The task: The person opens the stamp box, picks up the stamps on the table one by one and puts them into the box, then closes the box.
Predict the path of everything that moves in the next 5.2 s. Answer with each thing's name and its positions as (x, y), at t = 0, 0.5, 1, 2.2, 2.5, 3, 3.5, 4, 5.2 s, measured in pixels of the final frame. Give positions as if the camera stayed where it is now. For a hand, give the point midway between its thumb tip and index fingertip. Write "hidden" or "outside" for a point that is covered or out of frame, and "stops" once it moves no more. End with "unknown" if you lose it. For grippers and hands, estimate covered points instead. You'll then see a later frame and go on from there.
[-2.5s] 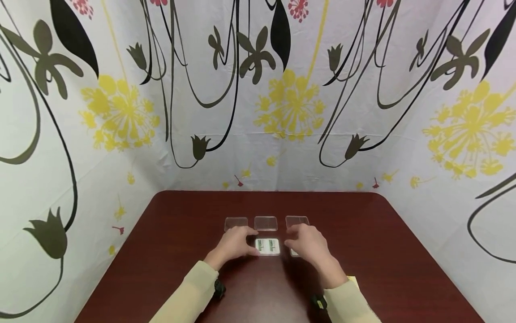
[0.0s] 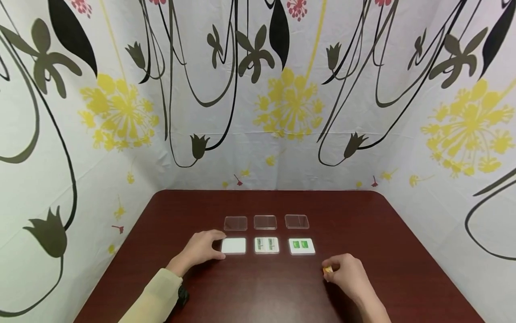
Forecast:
orange and white stamp: (327, 270) (318, 263) (306, 245) (254, 231) (246, 233) (241, 239) (238, 244) stops
right hand: (328, 273) (319, 261) (306, 245) (255, 231) (248, 233) (243, 239) (241, 244) (241, 243) (245, 235)

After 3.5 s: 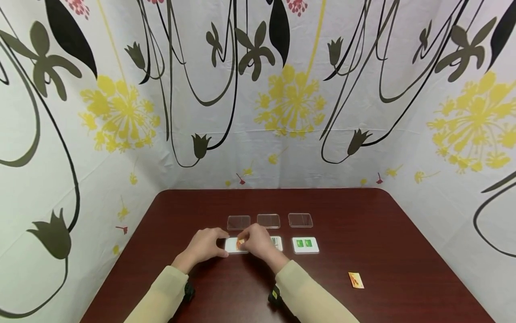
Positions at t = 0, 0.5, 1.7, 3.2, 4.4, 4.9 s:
right hand: (243, 244) (244, 243) (247, 235) (337, 249) (358, 278) (358, 277)

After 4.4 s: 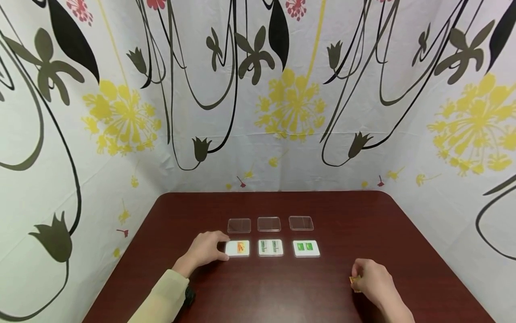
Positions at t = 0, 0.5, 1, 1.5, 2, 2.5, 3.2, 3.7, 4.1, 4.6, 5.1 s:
orange and white stamp: (355, 284) (354, 279) (356, 274) (346, 268) (325, 263) (310, 253) (279, 240) (254, 237) (237, 240) (232, 246) (230, 246)
right hand: (360, 282) (359, 281) (356, 274) (347, 269) (326, 262) (311, 254) (279, 240) (255, 237) (239, 235) (235, 241) (238, 240)

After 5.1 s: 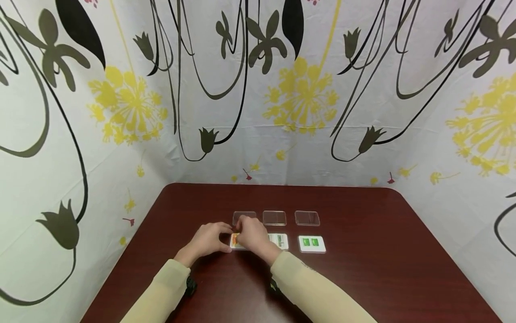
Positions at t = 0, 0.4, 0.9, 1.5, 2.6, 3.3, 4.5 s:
right hand: (244, 234) (243, 233) (243, 233) (249, 218) (256, 219) (256, 218) (258, 225)

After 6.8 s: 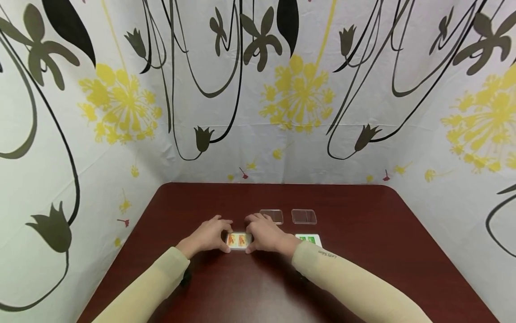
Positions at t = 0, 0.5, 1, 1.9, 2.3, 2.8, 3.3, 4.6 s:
left hand: (237, 243) (238, 242) (237, 241) (245, 229) (258, 218) (266, 214) stops
right hand: (251, 246) (252, 249) (251, 246) (260, 229) (274, 220) (282, 217) stops

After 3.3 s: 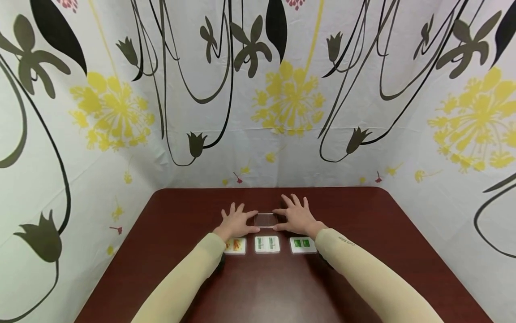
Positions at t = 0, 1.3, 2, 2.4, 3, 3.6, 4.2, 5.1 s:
clear plastic box lid: (266, 220) (265, 220) (267, 224) (268, 234) (268, 242) stops
left hand: (263, 220) (263, 220) (264, 225) (264, 237) (264, 245) stops
right hand: (278, 219) (277, 220) (280, 225) (281, 235) (281, 243) (280, 245) stops

